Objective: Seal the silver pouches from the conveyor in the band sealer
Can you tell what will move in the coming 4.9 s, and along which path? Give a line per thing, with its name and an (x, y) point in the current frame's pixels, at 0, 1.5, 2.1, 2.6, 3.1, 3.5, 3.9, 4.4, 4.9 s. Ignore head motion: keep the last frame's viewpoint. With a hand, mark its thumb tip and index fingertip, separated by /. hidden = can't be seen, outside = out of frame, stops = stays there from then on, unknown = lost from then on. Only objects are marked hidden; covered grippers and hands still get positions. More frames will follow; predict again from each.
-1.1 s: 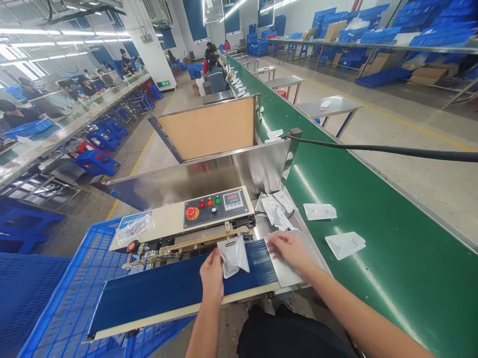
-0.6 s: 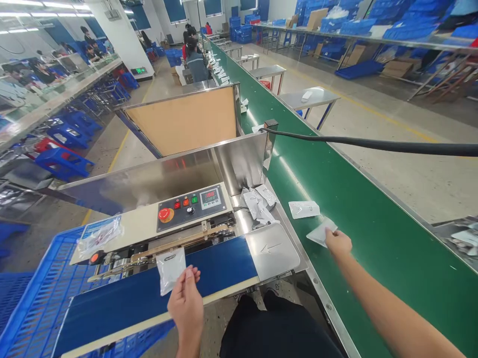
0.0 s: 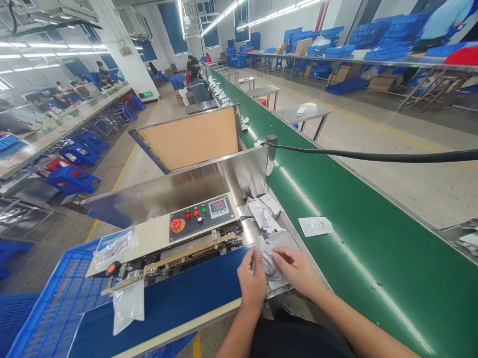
silver pouch: (267, 257) (178, 280) (178, 280) (178, 280) hidden hidden hidden hidden hidden
silver pouch: (315, 227) hidden (286, 239) (266, 256) (244, 255) (213, 268) stops
silver pouch: hidden hidden hidden (263, 220) (263, 220) (263, 219) (256, 228) (263, 255) (257, 251)
left hand: (258, 251)/(262, 249) (199, 281)/(199, 280) (275, 246)/(272, 237) (256, 251)/(261, 259) (235, 247)/(238, 251) (190, 278)/(192, 275) (247, 249)/(246, 241) (257, 249)/(265, 257) (250, 243)/(253, 249)

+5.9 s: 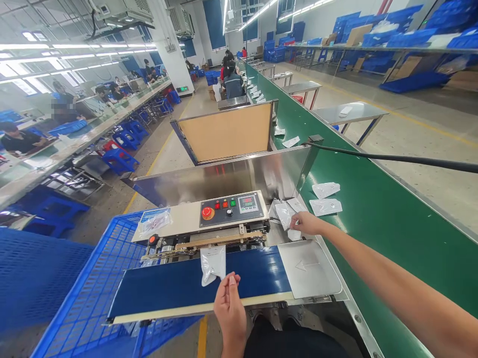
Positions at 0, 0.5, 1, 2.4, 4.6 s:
silver pouch: (288, 220) (294, 254) (285, 256) (181, 268) hidden
silver pouch: hidden (289, 215) (289, 215) (297, 217) (168, 267)
silver pouch: hidden (302, 207) (302, 207) (302, 207) (297, 257)
left hand: (233, 276)/(235, 274) (285, 252)/(289, 250) (273, 245)/(272, 248) (284, 247)/(280, 240) (285, 248)/(289, 259)
right hand: (291, 229)/(294, 230) (303, 241)/(297, 246) (292, 245)/(298, 256) (300, 230)/(303, 235) unknown

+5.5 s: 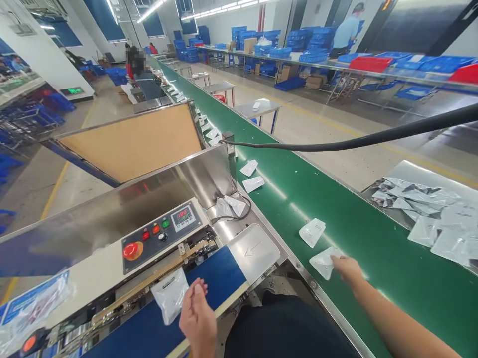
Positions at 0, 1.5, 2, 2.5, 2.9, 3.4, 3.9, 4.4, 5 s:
silver pouch: (326, 262) (186, 287) outside outside outside outside hidden hidden hidden
silver pouch: (312, 232) (312, 232) (318, 235) (224, 272) (215, 268) (192, 285) outside stops
silver pouch: (253, 184) (253, 184) (253, 184) (253, 184) (253, 184) (253, 184) (286, 226) (244, 252) (228, 261)
left hand: (198, 285)/(199, 282) (178, 289)/(180, 286) (204, 278)/(207, 274) (229, 258)/(234, 252) (221, 252)/(225, 253) (187, 279)/(190, 278) (171, 308)/(172, 304) (240, 253)/(245, 248) (219, 252)/(225, 259)
right hand: (328, 247)/(332, 254) (283, 223)/(284, 227) (322, 234)/(328, 243) (242, 254)/(239, 254) (235, 243)/(243, 249) (218, 247)/(222, 253) (290, 215)/(292, 220) (253, 247)/(252, 242) (232, 241)/(239, 246)

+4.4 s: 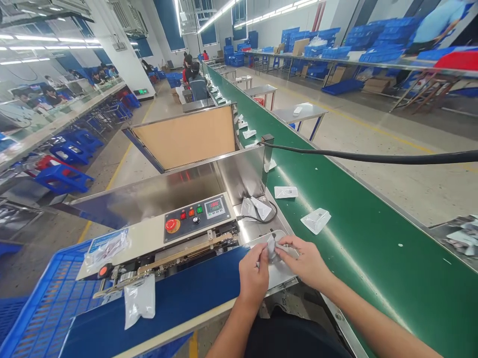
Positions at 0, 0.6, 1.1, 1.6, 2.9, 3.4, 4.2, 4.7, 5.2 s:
silver pouch: (273, 249) (251, 255) (219, 266) (180, 280) (180, 280) hidden hidden hidden hidden
silver pouch: (316, 220) (316, 220) (316, 220) (331, 241) (241, 253) (212, 267) (151, 294) stops
silver pouch: (286, 192) (286, 192) (286, 192) (286, 192) (286, 192) (286, 192) (282, 228) (259, 262) (244, 256)
left hand: (265, 251)/(269, 248) (242, 245)/(247, 253) (206, 263)/(206, 263) (189, 288)/(192, 286) (239, 246)/(242, 250) (202, 267)/(202, 265) (256, 247)/(255, 238) (254, 257)/(259, 266) (238, 247)/(239, 252)
right hand: (279, 249)/(278, 244) (257, 238)/(263, 246) (249, 234)/(250, 239) (334, 229)/(336, 235) (256, 237)/(260, 246) (254, 232)/(255, 239) (295, 234)/(295, 236) (265, 255)/(265, 261) (250, 242)/(256, 248)

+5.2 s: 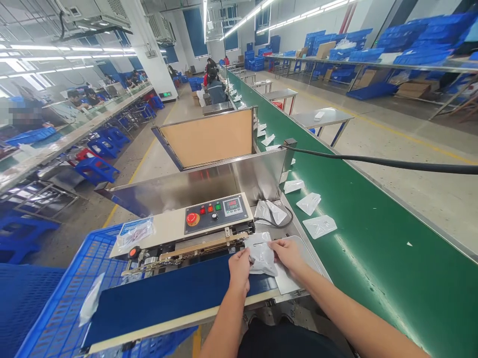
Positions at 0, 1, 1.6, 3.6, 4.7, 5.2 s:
silver pouch: (261, 255) (186, 272) (186, 272) hidden hidden hidden
silver pouch: (320, 226) (320, 235) (321, 225) (186, 272) (186, 272) hidden
silver pouch: (308, 203) (308, 203) (308, 203) (343, 250) (265, 255) (229, 263)
left hand: (253, 245)/(253, 251) (211, 272)/(212, 270) (238, 264)/(239, 263) (217, 270)/(219, 269) (258, 245)/(260, 250) (219, 257)/(219, 257)
right hand: (266, 242)/(270, 250) (330, 234)/(330, 235) (329, 233)/(325, 232) (348, 242)/(350, 243) (273, 241)/(277, 249) (279, 233)/(279, 240)

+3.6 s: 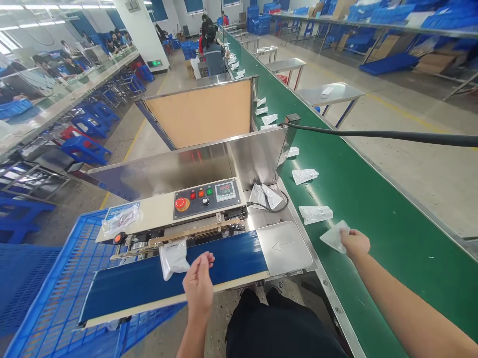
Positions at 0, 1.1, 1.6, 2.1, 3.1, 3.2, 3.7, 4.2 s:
silver pouch: (335, 237) (254, 246) (219, 250) (87, 285) (87, 285) (87, 285) hidden hidden
silver pouch: (315, 214) (315, 214) (315, 214) (335, 244) (258, 238) (252, 237) (216, 247) (177, 257)
silver pouch: (305, 176) (305, 176) (305, 176) (305, 176) (305, 176) (305, 176) (305, 176) (339, 229)
left hand: (206, 256)/(209, 254) (249, 231)/(251, 236) (209, 242)/(210, 242) (201, 255)/(201, 253) (251, 229)/(252, 236) (245, 230)/(247, 236) (201, 250)/(200, 248) (198, 260)/(199, 257)
right hand: (340, 227)/(342, 228) (265, 227)/(269, 235) (272, 219)/(272, 226) (341, 230)/(343, 237) (266, 228)/(272, 236) (259, 227)/(267, 236) (281, 213)/(280, 218) (338, 221)/(336, 229)

